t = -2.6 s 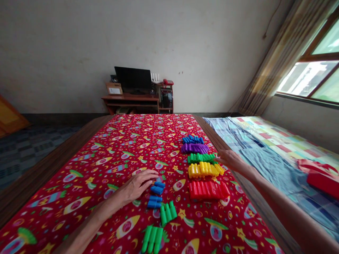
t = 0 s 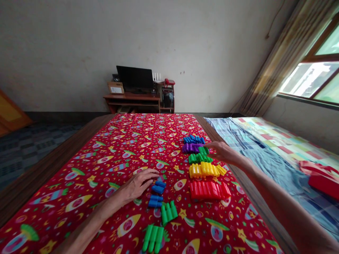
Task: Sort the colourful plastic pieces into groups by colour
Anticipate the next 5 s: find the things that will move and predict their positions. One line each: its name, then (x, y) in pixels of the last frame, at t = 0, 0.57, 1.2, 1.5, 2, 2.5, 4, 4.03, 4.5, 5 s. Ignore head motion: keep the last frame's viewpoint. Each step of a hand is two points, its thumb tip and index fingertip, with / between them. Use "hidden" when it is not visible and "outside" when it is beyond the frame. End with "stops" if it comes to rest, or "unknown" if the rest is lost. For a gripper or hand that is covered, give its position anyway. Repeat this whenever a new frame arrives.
green three-tube plastic piece: (169, 212) (169, 212) (167, 180) (168, 178) (168, 176) (211, 151) (213, 160) stops
blue tube plastic piece: (158, 187) (158, 187) (158, 187) (158, 187) (158, 187) (158, 187) (164, 186) (163, 191) (172, 195) hidden
left hand: (153, 179)/(160, 179) (156, 177)/(164, 178) (169, 187)/(166, 162) (166, 175)/(162, 161) (173, 183)/(169, 172) (162, 174)/(164, 174) (165, 185)/(169, 184) (165, 187)/(170, 185) (169, 188)/(170, 177) (158, 174)/(159, 174)
right hand: (210, 155)/(204, 150) (203, 158)/(196, 152) (192, 165)/(185, 163) (167, 189)/(159, 180) (173, 185)/(165, 178) (214, 155)/(209, 146) (172, 194)/(158, 187) (170, 195)/(156, 190) (177, 200)/(162, 188) unknown

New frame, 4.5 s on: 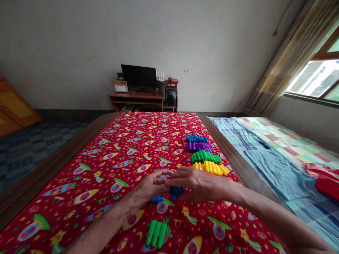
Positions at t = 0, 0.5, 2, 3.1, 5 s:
blue tube plastic piece: (176, 191) hidden (202, 137) hidden hidden
blue tube plastic piece: (157, 199) (157, 199) hidden (197, 136) hidden
left hand: (172, 185)/(173, 175) (161, 171)/(162, 171) (170, 182)/(167, 187) (166, 177)/(167, 180) (167, 179)/(168, 181)

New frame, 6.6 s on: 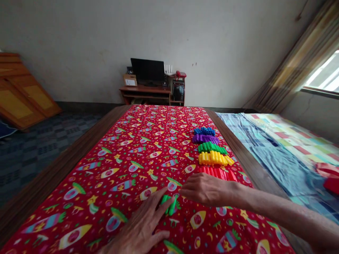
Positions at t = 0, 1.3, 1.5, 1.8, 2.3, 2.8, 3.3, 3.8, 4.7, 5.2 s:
green three-tube plastic piece: (169, 205) (229, 143) (226, 144) (223, 147) stops
purple tube plastic piece: hidden (164, 197) (162, 197) (163, 193) (164, 191) (193, 155) (186, 160) stops
left hand: (162, 228)/(171, 198) (160, 190)/(167, 185) (156, 205)/(165, 188) (161, 202)/(168, 189) (164, 199)/(167, 187) (195, 159)/(192, 152) (191, 164)/(189, 157) stops
right hand: (188, 198)/(181, 199) (230, 148)/(225, 138) (228, 148)/(223, 137) (226, 150)/(220, 142) (224, 151)/(218, 142) (206, 141)/(202, 140) (207, 136)/(212, 136) (220, 137)/(224, 138) (219, 133)/(219, 137) (205, 136)/(204, 136)

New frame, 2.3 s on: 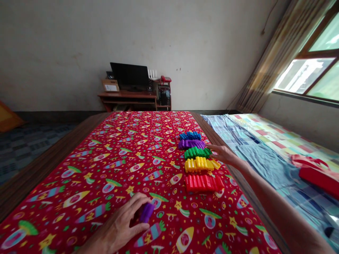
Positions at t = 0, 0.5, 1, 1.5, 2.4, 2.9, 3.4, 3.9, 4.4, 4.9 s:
purple tube plastic piece: (147, 212) (178, 165) (172, 170) (172, 171) (172, 171) (172, 172) (172, 172) (173, 172) (173, 160) (173, 161)
left hand: (148, 222)/(151, 205) (179, 170)/(178, 161) (177, 175)/(175, 167) (177, 175)/(175, 167) (177, 176)/(175, 168) (177, 176)/(175, 168) (177, 177)/(176, 168) (177, 177)/(176, 168) (174, 163)/(174, 160) (180, 164)/(176, 158)
right hand: (211, 156)/(204, 146) (191, 149)/(186, 148) (193, 142)/(199, 141) (206, 141)/(210, 141) (205, 138)/(206, 141) (191, 141)/(191, 141) (199, 138)/(205, 143) (207, 138)/(207, 141) unknown

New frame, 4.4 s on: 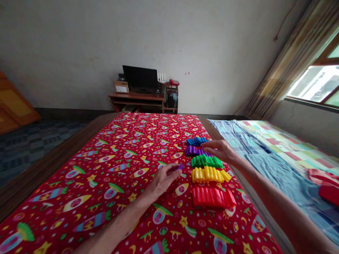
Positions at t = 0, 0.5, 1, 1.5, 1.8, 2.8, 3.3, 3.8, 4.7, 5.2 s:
purple tube plastic piece: (180, 167) (181, 169) (208, 145) (209, 150) (206, 150) stops
left hand: (182, 172)/(181, 167) (188, 174)/(183, 165) (178, 170)/(180, 164) (173, 175)/(177, 173) (173, 176)/(177, 173) (172, 177)/(176, 174) stops

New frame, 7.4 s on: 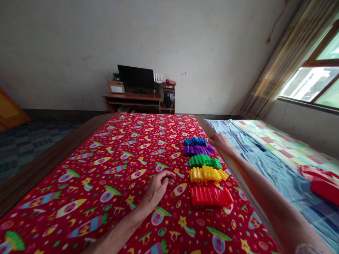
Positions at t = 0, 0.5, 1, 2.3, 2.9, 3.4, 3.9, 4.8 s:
purple tube plastic piece: (211, 149) (209, 145) (170, 176) (182, 149) (186, 143) (192, 145) (180, 152) (176, 152)
left hand: (169, 179)/(174, 179) (170, 179)/(173, 179) (171, 165)/(175, 162) (178, 147)/(181, 148) (184, 140)/(184, 138) (192, 140)/(191, 139) (177, 148)/(179, 147) (176, 156)/(180, 147)
right hand: (209, 140)/(209, 142) (209, 145)/(210, 146) (175, 174)/(173, 167) (205, 145)/(208, 147) (195, 146)/(197, 144) (196, 147)/(198, 145) (201, 151)/(199, 154) (198, 147)/(197, 148)

